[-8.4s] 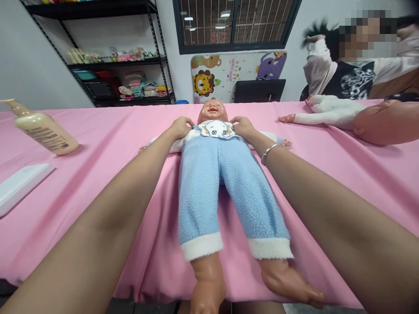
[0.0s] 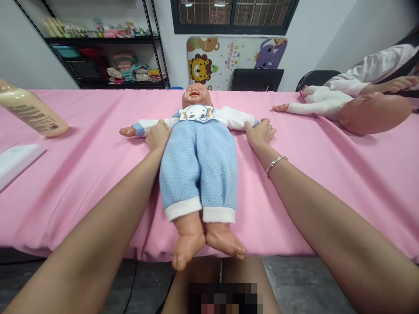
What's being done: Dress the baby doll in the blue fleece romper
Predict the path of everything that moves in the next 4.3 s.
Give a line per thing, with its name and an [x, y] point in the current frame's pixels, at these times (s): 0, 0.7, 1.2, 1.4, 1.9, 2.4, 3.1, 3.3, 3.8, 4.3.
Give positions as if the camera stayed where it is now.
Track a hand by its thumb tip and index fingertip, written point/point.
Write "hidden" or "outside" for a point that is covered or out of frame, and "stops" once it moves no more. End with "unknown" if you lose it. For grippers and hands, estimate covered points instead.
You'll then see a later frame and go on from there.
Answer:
blue fleece romper: [198, 161] [209, 157] [207, 154] [206, 151] [206, 151] [207, 153] stops
left hand: [169, 129]/[167, 131] [175, 141]/[179, 131] [171, 134]/[172, 129] [165, 132]/[170, 127] [168, 132]/[172, 127] [169, 133]/[172, 129] [170, 133]/[173, 129] [170, 133]/[173, 128] [178, 122]/[174, 130] [176, 126]/[177, 128]
right hand: [247, 124]/[262, 121] [230, 120]/[238, 126] [231, 121]/[235, 118] [181, 204]/[190, 197] [178, 214]/[186, 213] [242, 201]/[246, 216] [238, 199]/[244, 215] [238, 207]/[244, 222] [215, 138]/[215, 120] [227, 123]/[229, 131]

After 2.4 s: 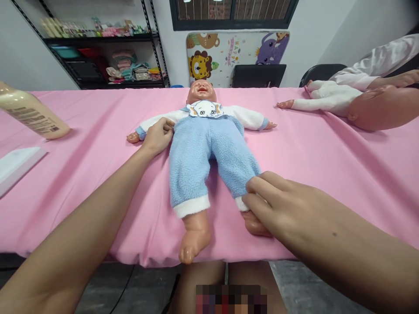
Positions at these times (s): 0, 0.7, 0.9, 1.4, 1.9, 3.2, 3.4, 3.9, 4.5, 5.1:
left hand: [172, 133]/[175, 128] [172, 133]/[175, 128] [172, 133]/[176, 128] [181, 121]/[176, 129] [179, 126]/[180, 128] [178, 118]/[179, 122] [178, 120]/[178, 124] [177, 136]/[182, 130] [180, 140]/[183, 131] [183, 143]/[183, 136]
right hand: [252, 203]/[257, 220] [248, 202]/[254, 219] [248, 210]/[255, 226] [220, 137]/[219, 118] [231, 121]/[233, 130] [231, 121]/[241, 131] [234, 132]/[238, 133] [231, 122]/[236, 122] [231, 125]/[234, 126] [229, 126]/[229, 123]

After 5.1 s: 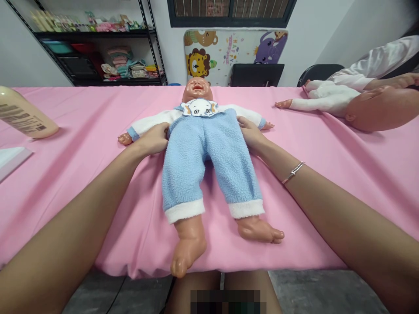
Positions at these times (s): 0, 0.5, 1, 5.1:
baby doll in white top with blue cuffs: [202, 129] [202, 129] [206, 131] outside
left hand: [178, 144]/[178, 136] [182, 131]/[181, 129] [169, 141]/[173, 142] unknown
right hand: [226, 126]/[226, 123] [226, 126]/[217, 124] [236, 118]/[230, 124] unknown

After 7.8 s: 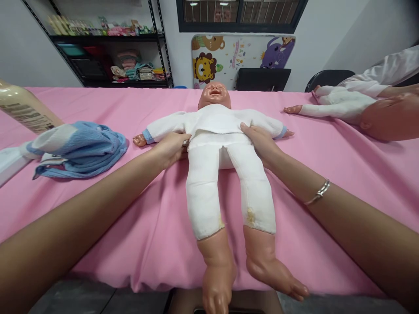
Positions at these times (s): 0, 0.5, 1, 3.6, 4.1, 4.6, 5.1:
blue fleece romper: [80, 150] [80, 150] [80, 150] [142, 234] [89, 270] [211, 227] [214, 194]
left hand: [194, 140]/[196, 138] [198, 141]/[192, 133] [195, 139]/[188, 137] [141, 191]/[174, 180] unknown
right hand: [237, 124]/[235, 127] [232, 139]/[230, 131] [249, 136]/[247, 136] [217, 202]/[210, 179] unknown

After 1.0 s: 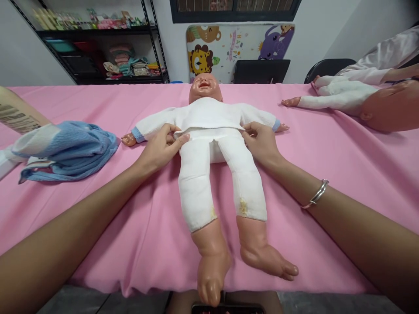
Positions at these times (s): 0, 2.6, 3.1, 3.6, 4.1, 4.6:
blue fleece romper: [71, 152] [133, 237] [58, 288] [202, 229] [208, 193] [219, 189]
left hand: [188, 137]/[180, 134] [129, 193]/[164, 181] unknown
right hand: [244, 131]/[242, 131] [205, 204]/[200, 179] unknown

